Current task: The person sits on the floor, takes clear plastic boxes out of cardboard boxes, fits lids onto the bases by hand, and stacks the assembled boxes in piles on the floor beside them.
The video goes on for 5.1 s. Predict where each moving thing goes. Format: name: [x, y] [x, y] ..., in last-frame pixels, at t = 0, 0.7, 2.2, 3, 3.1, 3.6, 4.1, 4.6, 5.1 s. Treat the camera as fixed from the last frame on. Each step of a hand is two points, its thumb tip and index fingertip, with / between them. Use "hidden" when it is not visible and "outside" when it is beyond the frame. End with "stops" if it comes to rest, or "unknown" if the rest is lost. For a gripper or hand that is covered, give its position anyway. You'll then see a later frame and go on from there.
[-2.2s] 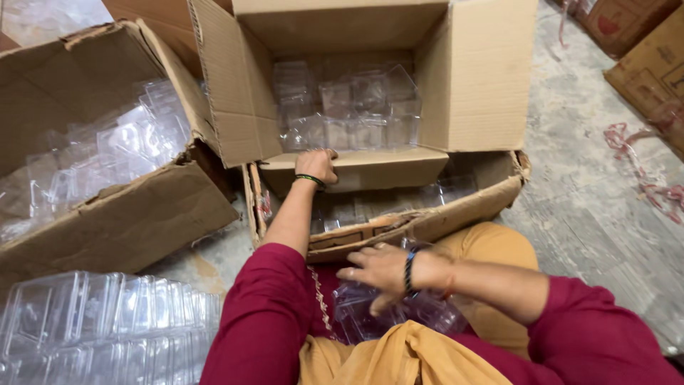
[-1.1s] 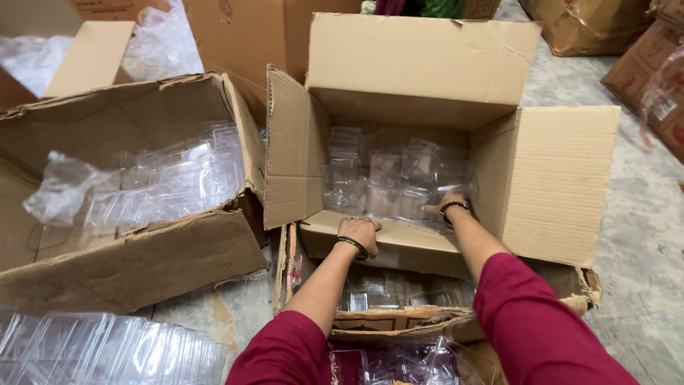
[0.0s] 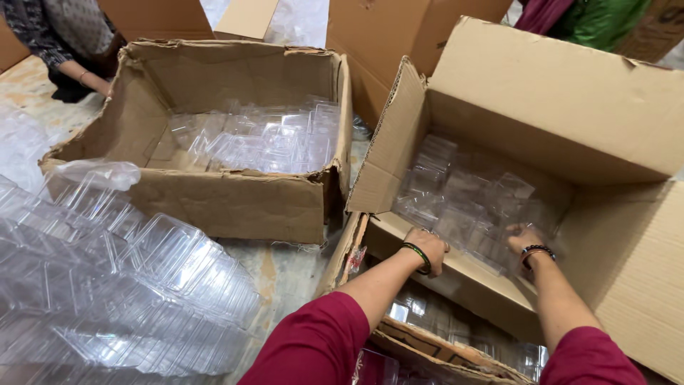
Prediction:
cardboard box with open flaps and red logo: [508, 192] [507, 193] [512, 191] [511, 191] [511, 192] [510, 193] [509, 195] [509, 180] [507, 161]
bunch of clear plastic box halves: [518, 225] [524, 231] [527, 229] [525, 227] [528, 227] [523, 229] [525, 232] [547, 210] [586, 172]
left hand: [428, 277]/[446, 253] [429, 278]/[447, 253] [431, 278]/[448, 253] [432, 279]/[450, 252] [431, 279]/[450, 252] [432, 280]/[449, 254] [431, 279]/[450, 254] [452, 249]/[470, 220] [460, 243]/[466, 193]
right hand: [504, 240]/[499, 220] [482, 255]/[513, 220] [493, 255]/[507, 228] [492, 253]/[507, 225] [491, 250]/[506, 222] [488, 250]/[502, 226] [495, 244]/[516, 226] [524, 240]/[554, 220] [549, 196]/[580, 181]

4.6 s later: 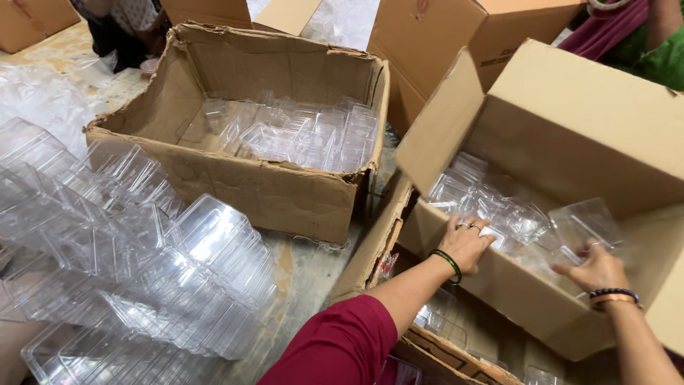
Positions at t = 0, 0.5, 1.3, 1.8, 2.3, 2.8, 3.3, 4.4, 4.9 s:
cardboard box with open flaps and red logo: [556, 203] [557, 186] [572, 185] [608, 353] stops
bunch of clear plastic box halves: [572, 237] [618, 204] [622, 378] outside outside outside outside outside outside
left hand: [474, 264]/[495, 238] [482, 259]/[496, 211] [479, 257]/[494, 209] [459, 362]/[487, 336] outside outside outside outside outside
right hand: [547, 265]/[578, 248] [578, 224]/[612, 213] [538, 372]/[579, 364] outside outside outside outside outside outside

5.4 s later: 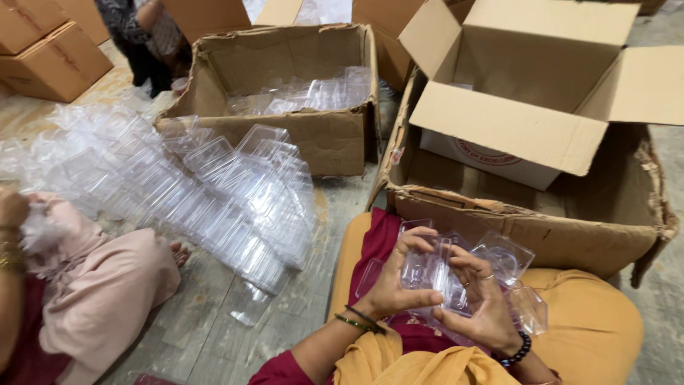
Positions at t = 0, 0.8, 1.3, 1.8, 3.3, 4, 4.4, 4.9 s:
clear plastic box base: [422, 269] [428, 277] [420, 279] [422, 275] [395, 256] [230, 317] [252, 301] [248, 295]
clear plastic box lid: [453, 276] [452, 283] [435, 285] [441, 277] [403, 256] [230, 315] [252, 299] [247, 293]
left hand: [437, 302]/[428, 250] [444, 309]/[440, 254] [423, 284]/[425, 247] [441, 313]/[423, 242] [398, 269]/[395, 256] [232, 311]/[240, 311] [251, 293]/[257, 304] [253, 287]/[226, 316]
right hand: [438, 313]/[453, 261] [444, 320]/[458, 270] [431, 331]/[441, 265] [442, 315]/[449, 261] [413, 291]/[415, 256] [434, 286]/[437, 254] [435, 272]/[438, 239] [424, 264]/[425, 229]

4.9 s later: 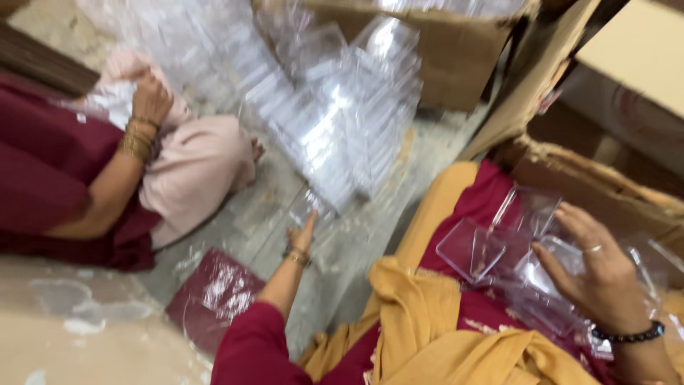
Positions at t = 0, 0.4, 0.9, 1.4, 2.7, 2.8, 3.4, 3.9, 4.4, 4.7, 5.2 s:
clear plastic box base: [312, 209] [313, 210] [291, 209] [282, 183] [294, 187] stops
clear plastic box lid: [312, 206] [313, 208] [291, 207] [282, 181] [295, 186] stops
closed clear plastic box: [318, 220] [318, 220] [287, 215] [280, 189] [290, 194] stops
clear plastic box base: hidden hidden hidden hidden hidden hidden [484, 255] [437, 206] [645, 301] [619, 322] [604, 272]
clear plastic box lid: hidden hidden hidden hidden [653, 279] [653, 279] [653, 279] [665, 291] outside [671, 362] outside
left hand: [320, 203]/[288, 220] [325, 250]/[280, 210] [310, 227]/[263, 198] [298, 203]/[257, 180] [358, 233]/[360, 222] [387, 216]/[388, 205] [477, 247]/[473, 223] [432, 189]/[431, 184] [643, 316]/[642, 274] [624, 353]/[649, 312] [609, 259]/[581, 242]
right hand: [537, 249]/[561, 212] [524, 247]/[542, 206] [481, 222]/[490, 180] [472, 220]/[477, 183] [558, 257]/[573, 244] [564, 263]/[577, 251] [543, 273]/[565, 247] [658, 315]/[681, 307] outside [653, 370]/outside outside

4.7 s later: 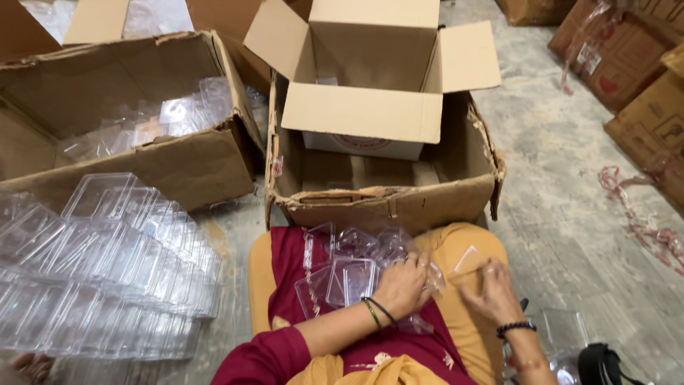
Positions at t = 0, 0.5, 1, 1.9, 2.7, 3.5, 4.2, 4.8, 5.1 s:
clear plastic box base: [419, 273] [386, 248] [352, 265] [355, 274] [332, 272] [329, 282] [327, 282] [318, 274] [314, 272]
clear plastic box lid: [470, 269] [459, 247] [389, 261] [382, 269] [346, 273] [340, 282] [341, 280] [326, 274] [319, 272]
left hand: [433, 291]/[424, 254] [381, 239]/[364, 238] [367, 276]/[343, 236] [370, 299]/[357, 254] [345, 287]/[329, 246] [348, 297]/[324, 246] [350, 312]/[322, 252] [338, 292]/[309, 246] [333, 280]/[307, 246]
right hand: [461, 284]/[486, 258] [448, 258]/[476, 225] [371, 294]/[389, 241] [372, 306]/[378, 252] [360, 322]/[361, 269] [356, 321]/[353, 277] [352, 321]/[348, 275] [349, 318]/[343, 271] [345, 306]/[340, 268]

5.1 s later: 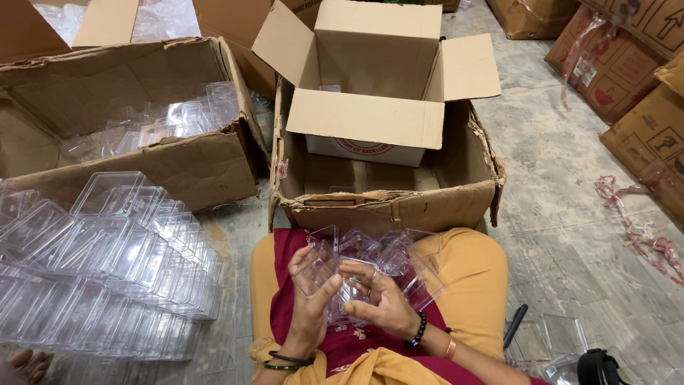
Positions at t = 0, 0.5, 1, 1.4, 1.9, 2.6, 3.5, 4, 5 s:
clear plastic box base: [318, 273] [317, 276] [321, 287] [322, 288] [333, 277] [322, 288] outside [60, 379] hidden
clear plastic box lid: [322, 274] [320, 277] [326, 288] [328, 289] [338, 278] [324, 287] outside [60, 375] hidden
left hand: [338, 281]/[311, 247] [332, 278]/[312, 252] [311, 271]/[312, 260] [314, 272]/[313, 261] [345, 285]/[314, 261] [339, 299]/[321, 275] outside outside [362, 241]/[358, 233]
right hand: [349, 307]/[344, 270] [347, 299]/[343, 268] [346, 305]/[341, 275] [348, 307]/[343, 275] [351, 302]/[357, 264] [360, 281]/[359, 258] [347, 263]/[341, 242] [384, 236]/[387, 226] [485, 234]/[488, 227]

